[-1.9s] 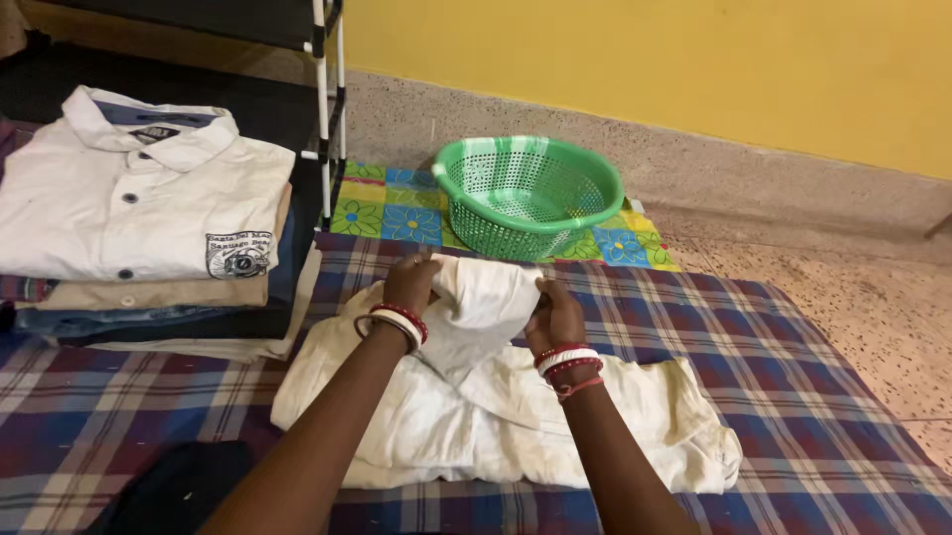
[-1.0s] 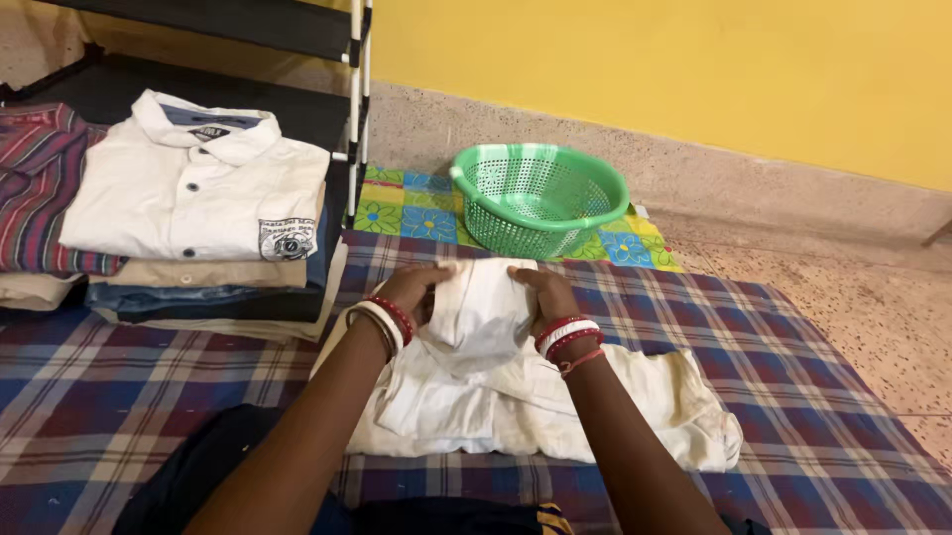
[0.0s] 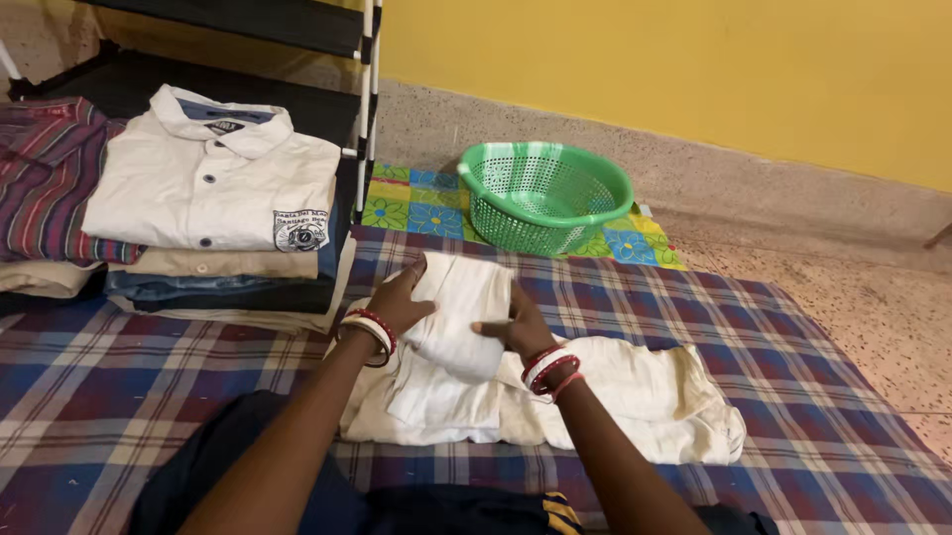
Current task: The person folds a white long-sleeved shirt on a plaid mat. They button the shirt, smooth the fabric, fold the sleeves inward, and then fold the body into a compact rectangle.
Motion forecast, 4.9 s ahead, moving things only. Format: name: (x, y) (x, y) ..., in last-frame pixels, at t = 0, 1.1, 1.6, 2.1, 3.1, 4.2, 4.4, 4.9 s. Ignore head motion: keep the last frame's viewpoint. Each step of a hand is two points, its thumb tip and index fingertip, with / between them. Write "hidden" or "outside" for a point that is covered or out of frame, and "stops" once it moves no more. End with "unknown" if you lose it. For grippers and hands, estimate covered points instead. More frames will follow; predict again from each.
white long-sleeved shirt: (513, 389) (524, 388) (501, 400) (509, 399) (538, 381) (523, 404) (509, 405) (533, 380)
left hand: (436, 305)/(420, 258) (413, 345)/(410, 346) (413, 331)/(417, 330) (413, 376)/(418, 354) (429, 351)/(424, 321) (435, 399)/(439, 362) (432, 382)/(429, 356) (405, 354)/(417, 337)
right hand: (474, 328)/(485, 280) (436, 397)/(433, 345) (495, 358)/(470, 342) (508, 342)/(479, 324) (481, 385)/(462, 348) (478, 315)/(486, 294) (477, 345)/(480, 321) (488, 398)/(451, 364)

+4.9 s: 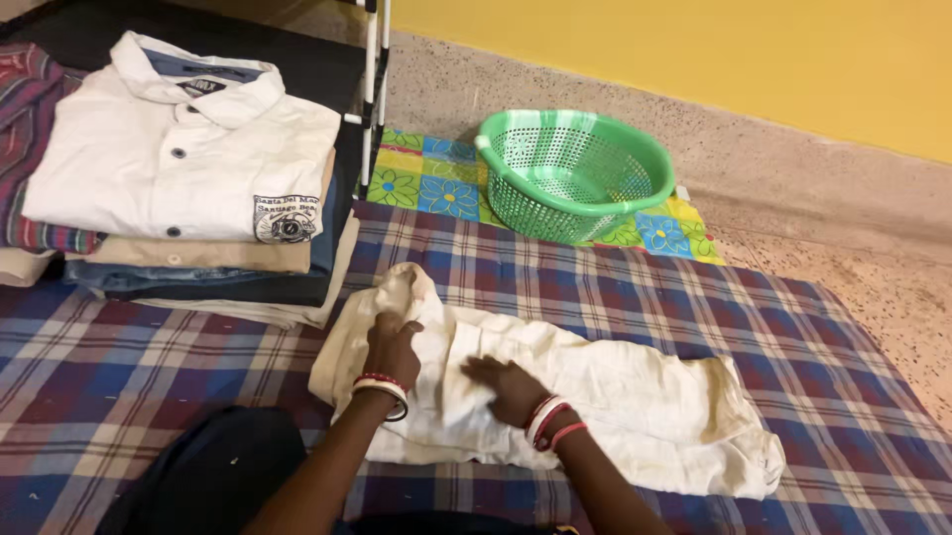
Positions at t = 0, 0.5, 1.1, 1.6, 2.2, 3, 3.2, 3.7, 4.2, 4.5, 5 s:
white long-sleeved shirt: (547, 383) (537, 403) (560, 388) (565, 393) (521, 408) (568, 396) (572, 396) (556, 399) (556, 396) (530, 399) (543, 400)
left hand: (409, 346)/(423, 328) (437, 365)/(442, 351) (393, 384)/(414, 373) (430, 355)/(433, 340) (441, 363)/(436, 355) (454, 372)/(434, 356) (449, 359)/(437, 340) (409, 352)/(392, 344) (485, 387)/(474, 355) (497, 388)/(492, 355) (536, 410)/(540, 387)
right hand: (497, 400)/(458, 361) (536, 339)/(519, 309) (485, 367)/(472, 316) (505, 362)/(500, 339) (488, 360)/(484, 338) (488, 382)/(516, 380) (494, 372)/(505, 366) (483, 367)/(515, 347) (492, 389)/(504, 351) (549, 411)/(553, 379) (643, 427)/(634, 422)

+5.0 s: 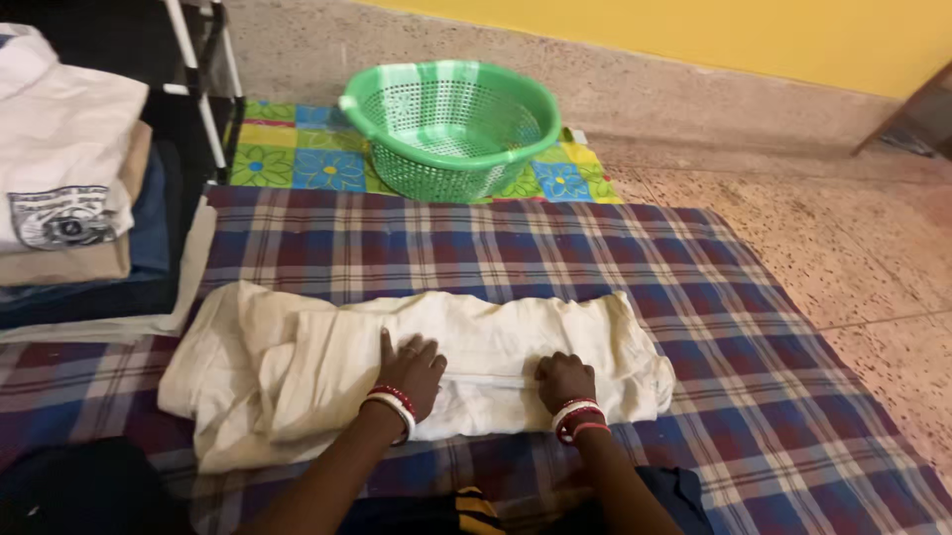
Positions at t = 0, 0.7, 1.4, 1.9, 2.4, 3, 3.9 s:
white long-sleeved shirt: (446, 372) (407, 367) (366, 369) (353, 370) (360, 370) (337, 371) (308, 359)
left hand: (434, 384)/(439, 360) (488, 392)/(493, 357) (430, 342)/(434, 314) (444, 353)/(439, 334) (430, 405)/(447, 367) (411, 380)/(422, 346) (388, 360)/(382, 324)
right hand: (551, 379)/(543, 375) (591, 356)/(649, 355) (489, 352)/(487, 314) (493, 345)/(486, 330) (483, 341)/(485, 336) (430, 367)/(428, 360) (443, 312)/(453, 311)

